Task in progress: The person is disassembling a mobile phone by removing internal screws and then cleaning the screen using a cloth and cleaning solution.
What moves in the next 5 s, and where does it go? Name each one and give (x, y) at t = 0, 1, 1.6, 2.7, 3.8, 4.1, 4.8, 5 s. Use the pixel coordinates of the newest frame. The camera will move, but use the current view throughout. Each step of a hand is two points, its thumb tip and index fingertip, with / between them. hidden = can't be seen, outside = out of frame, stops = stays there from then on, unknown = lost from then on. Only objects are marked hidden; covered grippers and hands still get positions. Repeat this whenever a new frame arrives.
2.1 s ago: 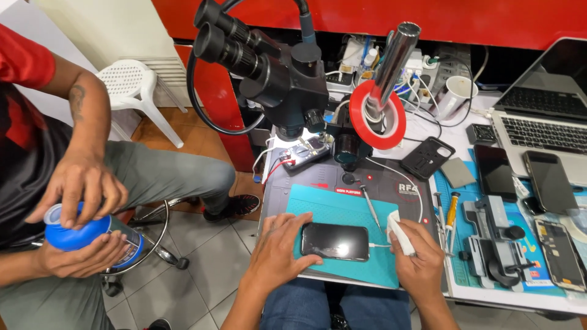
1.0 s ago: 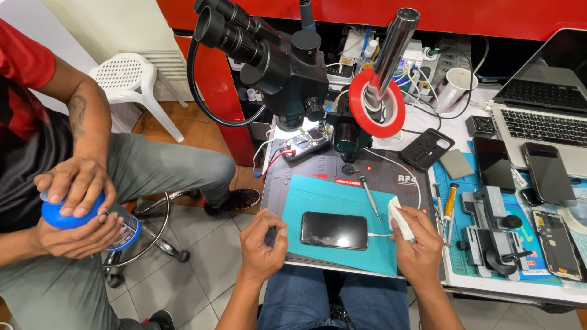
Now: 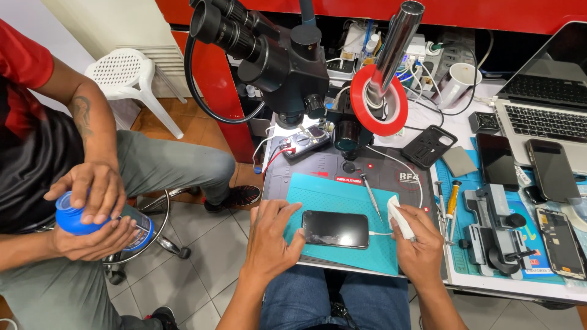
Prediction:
white cleaning cloth: (399, 216) (398, 216) (280, 230) (243, 201) (223, 215) (225, 214) (359, 218) (356, 236)
left hand: (300, 232)/(300, 208) (279, 260)/(282, 255) (219, 273)/(208, 270) (215, 276)/(206, 272) (238, 242)/(195, 230) (236, 241)/(195, 230) (300, 253)/(277, 228) (310, 245)/(301, 204)
right hand: (393, 223)/(394, 206) (392, 222)/(392, 205) (300, 236)/(275, 220) (243, 206)/(228, 198) (245, 219)/(229, 213) (247, 219)/(225, 210) (354, 225)/(342, 212) (361, 241)/(345, 225)

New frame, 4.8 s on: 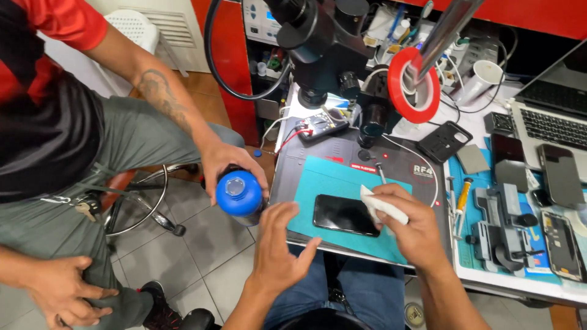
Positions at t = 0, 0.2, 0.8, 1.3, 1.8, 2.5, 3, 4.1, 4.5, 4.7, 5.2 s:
white cleaning cloth: (381, 206) (374, 224) (355, 227) (347, 228) (345, 229) (359, 232) (370, 230) (345, 224) (368, 221) (370, 231) (358, 226)
left hand: (317, 237)/(297, 210) (325, 230)/(320, 188) (323, 229)/(321, 183) (323, 228)/(321, 183) (324, 228)/(321, 184) (324, 228)/(323, 186) (324, 228)/(323, 187) (317, 228)/(319, 185) stops
right hand: (375, 213)/(363, 199) (378, 229)/(364, 213) (378, 237)/(352, 219) (371, 238)/(346, 221) (368, 237)/(344, 222) (382, 238)/(354, 224) (391, 240)/(365, 223) (348, 230)/(339, 212) (370, 227)/(355, 209) (384, 242)/(362, 220) (360, 232)/(347, 214)

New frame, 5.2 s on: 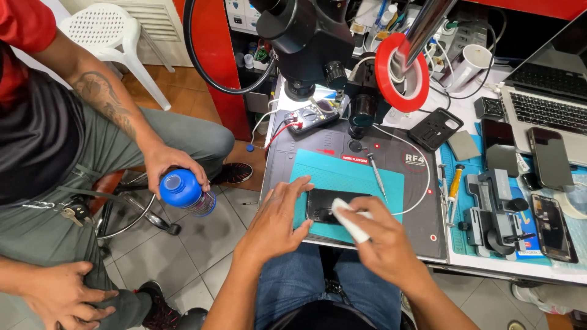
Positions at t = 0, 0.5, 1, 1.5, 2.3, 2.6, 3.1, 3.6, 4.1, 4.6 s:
white cleaning cloth: (349, 220) (338, 223) (351, 202) (328, 223) (336, 220) (352, 225) (377, 226) (408, 236) (322, 217) (440, 224)
right hand: (352, 225)/(338, 208) (350, 238)/(333, 212) (353, 208)/(342, 199) (338, 224)/(322, 223) (348, 235)/(331, 211) (366, 242)/(349, 212) (384, 246)/(375, 212) (413, 256)/(404, 223) (332, 237)/(321, 205) (441, 242)/(436, 210)

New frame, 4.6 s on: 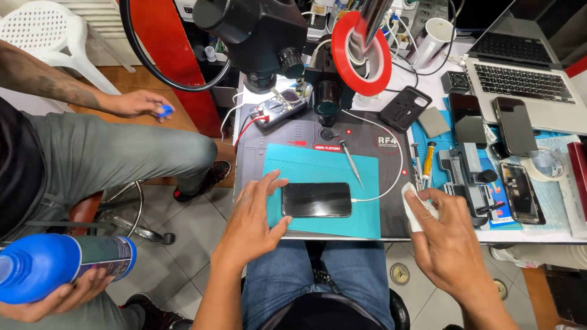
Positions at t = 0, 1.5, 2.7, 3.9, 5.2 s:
white cleaning cloth: (414, 206) (357, 255) (310, 211) (297, 206) (387, 207)
left hand: (287, 219)/(279, 174) (341, 270)/(344, 264) (290, 219)/(287, 176) (279, 221)/(285, 179) (286, 220)/(284, 177)
right hand: (415, 223)/(408, 193) (355, 251)/(367, 245) (320, 231)/(306, 206) (305, 226)/(294, 201) (389, 228)/(377, 200)

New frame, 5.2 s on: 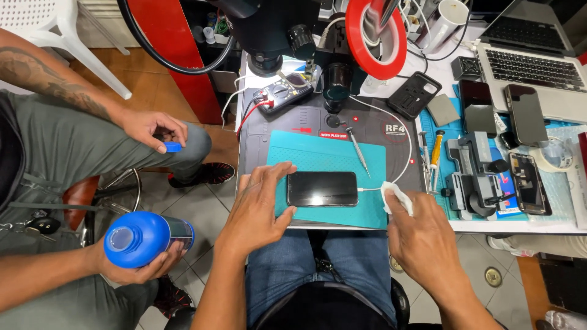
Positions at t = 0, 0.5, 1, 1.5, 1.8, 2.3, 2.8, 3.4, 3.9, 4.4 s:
white cleaning cloth: (395, 197) (382, 195) (359, 189) (307, 182) (348, 176) (292, 188) (357, 191) (304, 200) (359, 176) (357, 241)
right hand: (397, 218)/(385, 190) (388, 214)/(374, 185) (364, 209)/(353, 183) (312, 205)/(304, 181) (342, 197)/(341, 175) (298, 206)/(286, 185) (364, 210)/(349, 189) (315, 221)/(298, 192) (351, 197)/(350, 176) (356, 251)/(349, 237)

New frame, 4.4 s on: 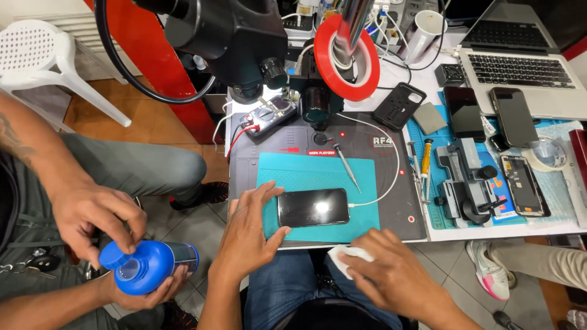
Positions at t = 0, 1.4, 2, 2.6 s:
white cleaning cloth: (349, 258) (422, 224) (382, 218) (415, 202)
right hand: (348, 269)/(340, 255) (415, 239)/(409, 218) (379, 230)/(372, 213) (411, 206)/(407, 194)

